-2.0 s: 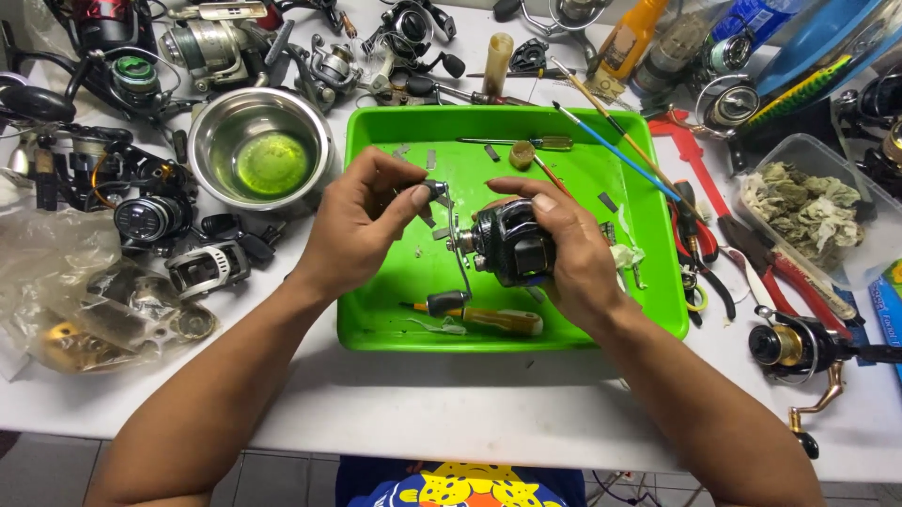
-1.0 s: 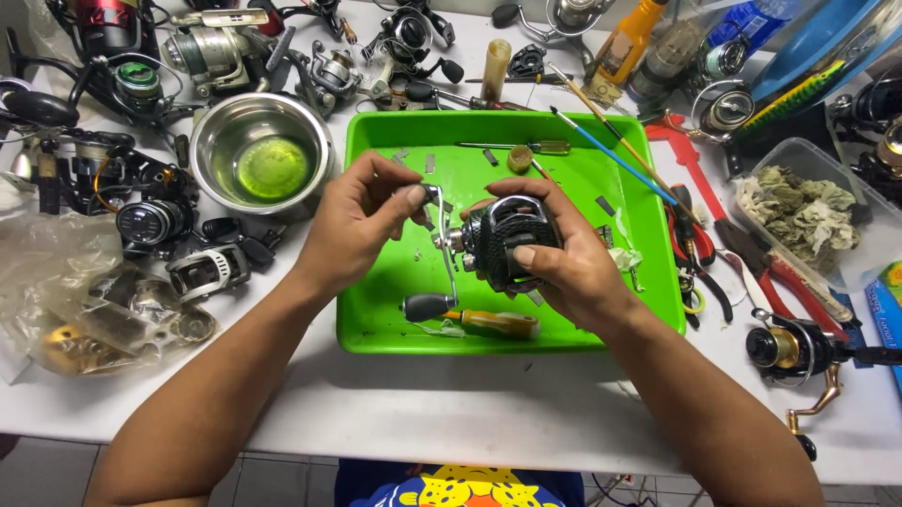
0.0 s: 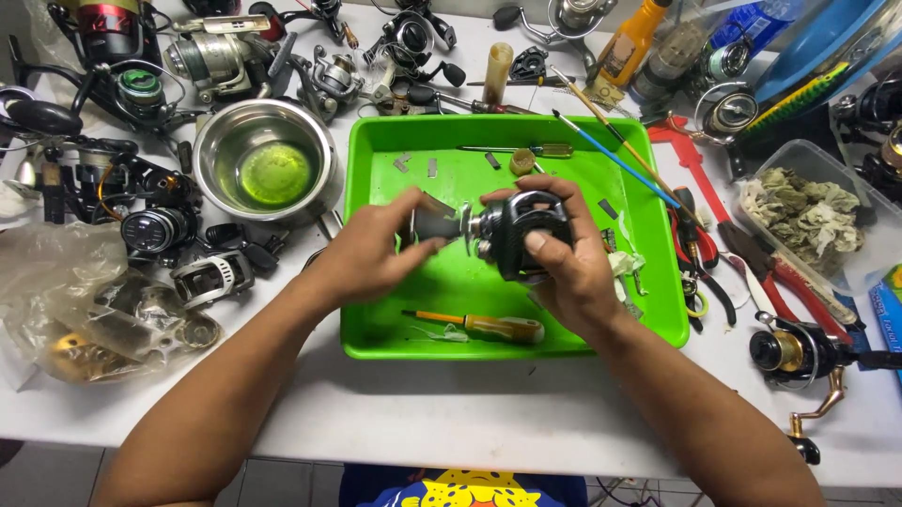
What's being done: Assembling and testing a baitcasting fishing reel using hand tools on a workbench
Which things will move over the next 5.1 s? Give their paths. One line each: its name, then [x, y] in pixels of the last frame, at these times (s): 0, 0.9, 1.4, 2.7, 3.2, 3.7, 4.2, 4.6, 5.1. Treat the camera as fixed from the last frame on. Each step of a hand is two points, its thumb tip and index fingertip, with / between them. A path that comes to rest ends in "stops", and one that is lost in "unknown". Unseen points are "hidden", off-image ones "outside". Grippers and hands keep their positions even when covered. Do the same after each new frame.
left hand: [439, 247]/[441, 216] [447, 280]/[453, 258] [448, 271]/[447, 252] [450, 280]/[452, 277] [440, 267]/[445, 265] [439, 274]/[444, 267] [446, 277]/[452, 276] [449, 306]/[455, 295] [453, 300]/[457, 292]

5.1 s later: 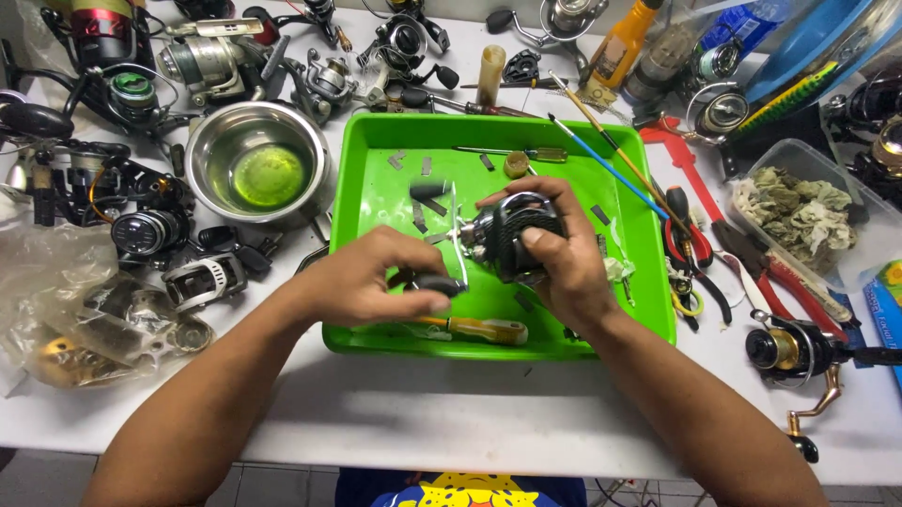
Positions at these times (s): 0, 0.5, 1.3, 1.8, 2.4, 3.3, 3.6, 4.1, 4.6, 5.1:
black baitcasting reel: [517, 234] [511, 245] [515, 244] [536, 221] [529, 223] [513, 252] [542, 210] [535, 213] [520, 234] [539, 218]
left hand: [447, 300]/[452, 292] [415, 232]/[426, 235] [430, 260]/[441, 243] [419, 387]/[440, 384] [339, 233]/[353, 249] [422, 211]/[420, 186] [314, 315]/[361, 377] [366, 278]/[377, 305] [437, 240]/[430, 204] [343, 348]/[381, 401]
right hand: [530, 236]/[514, 189] [518, 251]/[501, 200] [515, 254]/[500, 202] [552, 225]/[538, 176] [561, 219]/[531, 171] [526, 261]/[509, 205] [562, 201]/[550, 164] [548, 215]/[538, 168] [529, 243]/[514, 191] [562, 216]/[552, 171]

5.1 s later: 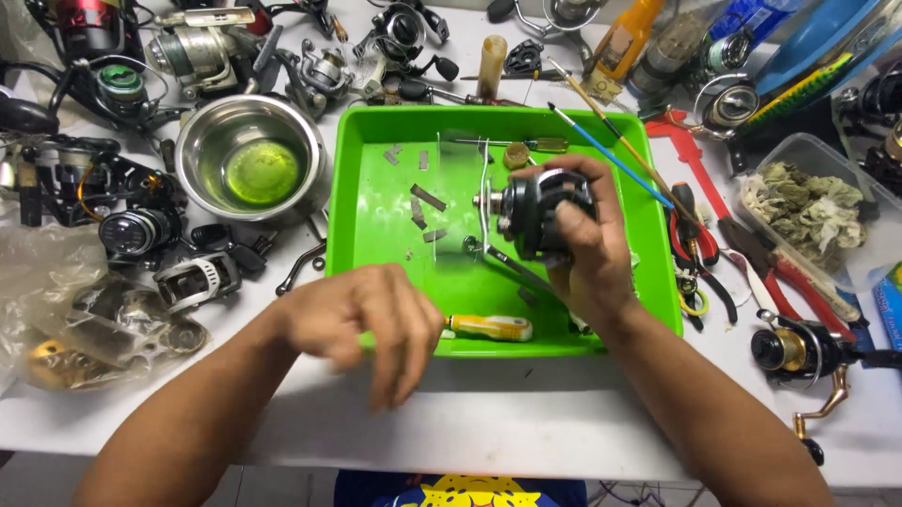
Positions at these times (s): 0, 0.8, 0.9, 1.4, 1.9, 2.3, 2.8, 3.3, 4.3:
black baitcasting reel: [544, 214] [537, 214] [536, 214] [517, 245] [541, 208] [533, 212] [526, 222] [476, 235] [475, 239]
left hand: [335, 360]/[379, 409] [340, 275]/[375, 286] [426, 294]/[416, 226] [415, 210]/[424, 184] [305, 307]/[371, 361] [331, 179]/[359, 256] [502, 317]/[489, 223] [474, 264]/[479, 219] [475, 288]/[465, 226]
right hand: [569, 213]/[557, 164] [553, 220]/[544, 161] [550, 223]/[542, 165] [538, 252]/[511, 195] [581, 191]/[552, 157] [552, 220]/[536, 159] [548, 232]/[541, 166] [521, 238]/[493, 171] [496, 270]/[489, 190]

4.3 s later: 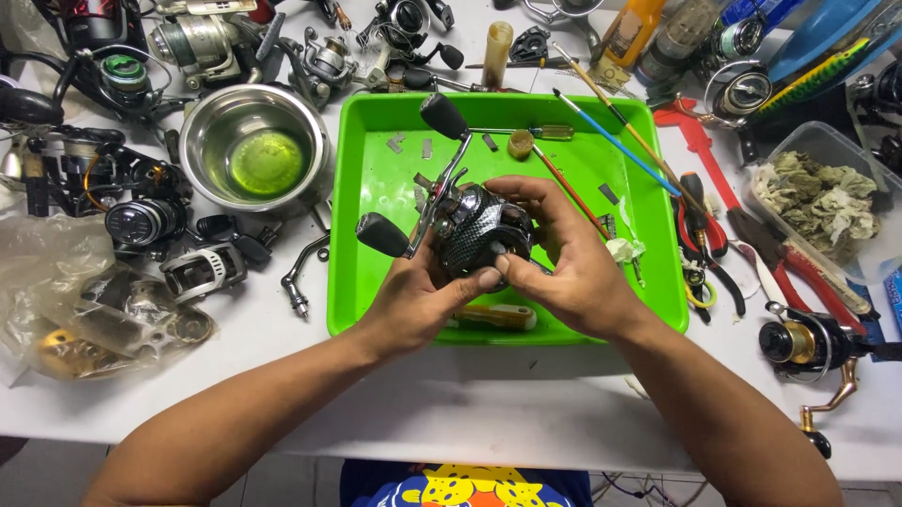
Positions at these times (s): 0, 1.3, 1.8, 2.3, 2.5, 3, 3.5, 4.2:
black baitcasting reel: [479, 234] [445, 206] [444, 206] [443, 208] [444, 211] [451, 212] stops
small white scrap: hidden [541, 207] [541, 207] [541, 207] [529, 207] [482, 207] [465, 222] [469, 220]
left hand: [479, 283]/[469, 221] [452, 225]/[443, 176] [454, 227]/[445, 178] [453, 225]/[444, 178] [453, 228]/[446, 180] [463, 237]/[451, 180] [461, 243]/[440, 192] [468, 245]/[445, 189]
right hand: [500, 264]/[493, 184] [532, 277]/[528, 273] [656, 160]/[654, 150] [551, 216]/[549, 200] [546, 214]/[547, 203] [495, 214]/[493, 207] [479, 225]/[472, 223] [486, 225]/[479, 226]

